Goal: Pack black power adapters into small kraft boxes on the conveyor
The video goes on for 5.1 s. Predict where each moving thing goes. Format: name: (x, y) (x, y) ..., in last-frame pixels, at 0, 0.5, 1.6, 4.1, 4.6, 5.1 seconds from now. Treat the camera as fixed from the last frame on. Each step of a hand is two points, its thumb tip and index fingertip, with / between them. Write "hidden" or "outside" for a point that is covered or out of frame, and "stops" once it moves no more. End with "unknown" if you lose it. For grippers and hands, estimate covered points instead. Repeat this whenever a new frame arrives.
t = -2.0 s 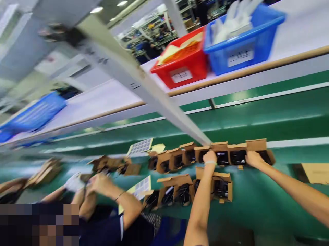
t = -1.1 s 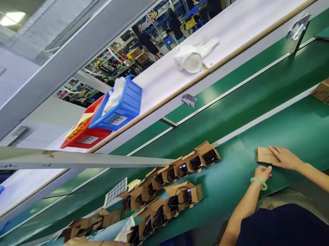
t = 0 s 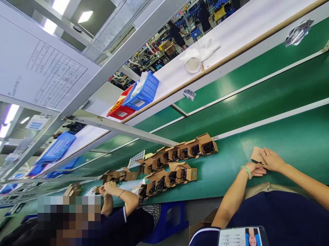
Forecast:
small kraft box: (259, 156) (262, 165) (264, 162) hidden (258, 160) (262, 164)
black power adapter with cable: hidden (263, 165) (263, 165) (261, 161) (286, 162) (289, 159)
left hand: (262, 166)/(264, 169) (264, 178)/(266, 182) (253, 162)/(254, 163) unknown
right hand: (263, 162)/(260, 150) (263, 161)/(258, 156) (278, 169)/(279, 171) (263, 163)/(264, 159) (284, 157)/(282, 160) (287, 154)/(282, 159)

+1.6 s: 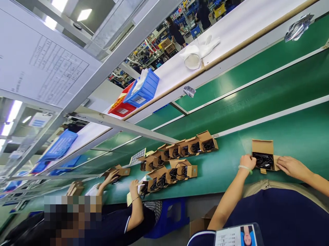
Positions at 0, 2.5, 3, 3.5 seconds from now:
black power adapter with cable: (263, 161) (261, 157) (285, 157) (288, 154)
right hand: (277, 165)/(278, 167) (262, 159)/(263, 156) (283, 153)/(281, 155) (286, 149)/(281, 155)

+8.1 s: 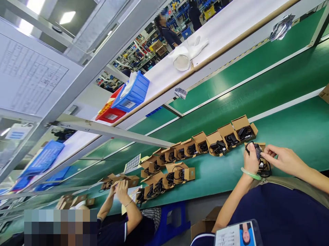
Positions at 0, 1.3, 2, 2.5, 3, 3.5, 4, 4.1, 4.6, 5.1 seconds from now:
small silvery plastic film: hidden hidden (258, 164) (257, 163) (263, 156) (264, 156) (273, 144) (264, 162) (262, 158) (263, 147)

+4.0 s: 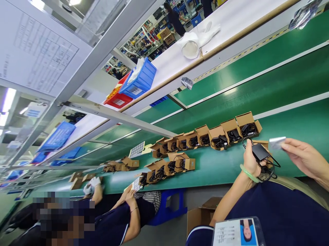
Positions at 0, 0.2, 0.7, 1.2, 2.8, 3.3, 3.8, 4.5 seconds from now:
black power adapter with cable: (260, 153) (259, 153) (257, 155) (259, 155) (257, 155) (255, 155) (245, 155) (239, 150)
small silvery plastic film: (277, 143) (266, 159) (264, 155) (266, 144) (258, 165) (259, 154) outside hidden
right hand: (280, 152)/(271, 145) (278, 163)/(266, 157) (276, 160)/(264, 154) (273, 151)/(264, 145) (270, 168)/(257, 164) (263, 161)/(254, 156) outside (283, 172)/(282, 171)

